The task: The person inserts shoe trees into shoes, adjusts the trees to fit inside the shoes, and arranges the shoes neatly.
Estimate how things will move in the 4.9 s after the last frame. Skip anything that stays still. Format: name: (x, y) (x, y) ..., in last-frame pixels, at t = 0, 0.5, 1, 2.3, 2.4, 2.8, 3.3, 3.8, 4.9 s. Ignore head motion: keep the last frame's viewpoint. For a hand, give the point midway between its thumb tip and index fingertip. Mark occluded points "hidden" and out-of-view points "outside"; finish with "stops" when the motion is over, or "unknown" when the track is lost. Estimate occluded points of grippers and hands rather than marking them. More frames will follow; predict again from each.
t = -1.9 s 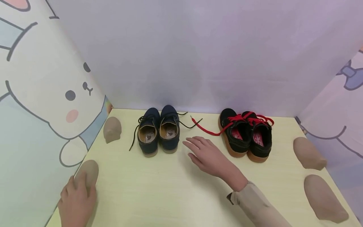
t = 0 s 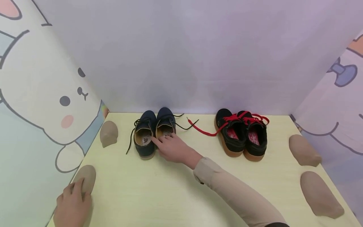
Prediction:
beige shoe tree: (83, 180) (84, 180) (84, 180) (110, 164) (113, 162) (123, 159) (134, 156) (142, 155) (147, 152)
navy lace-up shoe: (145, 134) (145, 134) (146, 135) (150, 139) (150, 140) (152, 142) (154, 143) (155, 143) (155, 140)
navy lace-up shoe: (166, 128) (166, 128) (167, 129) (172, 134) (172, 134) (174, 137) stops
left hand: (80, 187) (80, 188) (81, 189) (107, 172) (110, 171) (117, 167) (127, 162) (136, 160) (143, 153)
right hand: (153, 146) (150, 145) (149, 146) (154, 154) (154, 154) (156, 158) (157, 160) (158, 158) (160, 158)

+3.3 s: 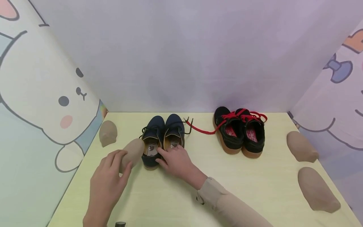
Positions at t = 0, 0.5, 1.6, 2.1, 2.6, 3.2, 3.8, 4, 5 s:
beige shoe tree: (132, 154) (140, 153) (146, 150) (147, 149) (149, 148) stops
left hand: (126, 161) (134, 158) (141, 151) unknown

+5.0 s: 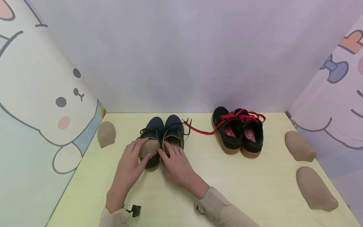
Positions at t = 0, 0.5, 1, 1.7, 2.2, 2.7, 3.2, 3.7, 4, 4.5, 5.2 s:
left hand: (148, 149) (150, 148) (151, 147) (151, 146) (151, 145) (151, 144) (148, 145) (148, 146) (148, 145) (148, 141) (149, 140)

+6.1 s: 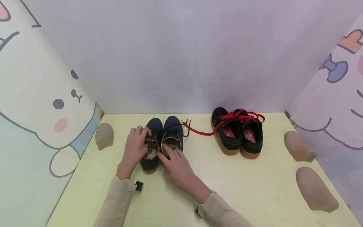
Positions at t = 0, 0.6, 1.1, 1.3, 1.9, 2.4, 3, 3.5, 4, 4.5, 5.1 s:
right hand: (160, 161) (157, 155) (153, 142) (153, 138) (154, 135) stops

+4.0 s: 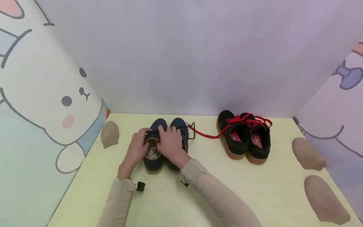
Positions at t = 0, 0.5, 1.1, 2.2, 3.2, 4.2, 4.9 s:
navy lace-up shoe: (154, 144) (151, 149) (148, 150) (156, 147) stops
left hand: (147, 137) (148, 137) (146, 137) (122, 134) (113, 132) (113, 134) (114, 135)
right hand: (158, 136) (158, 137) (157, 136) (149, 137) stops

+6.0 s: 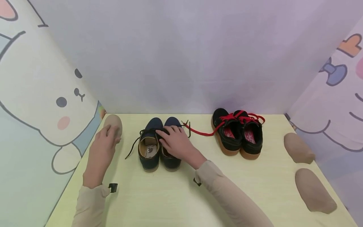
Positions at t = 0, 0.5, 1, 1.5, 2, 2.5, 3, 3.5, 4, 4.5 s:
beige shoe tree: (113, 127) (116, 127) (122, 130) (131, 134) (139, 139) (151, 145) (159, 151) (165, 153) (168, 153) (171, 154)
left hand: (116, 134) (118, 137) (124, 140) (131, 146) (136, 150) (148, 156) (156, 158) (162, 159) (168, 160) (174, 157)
right hand: (156, 137) (164, 139) (169, 141) (170, 141) (170, 141) stops

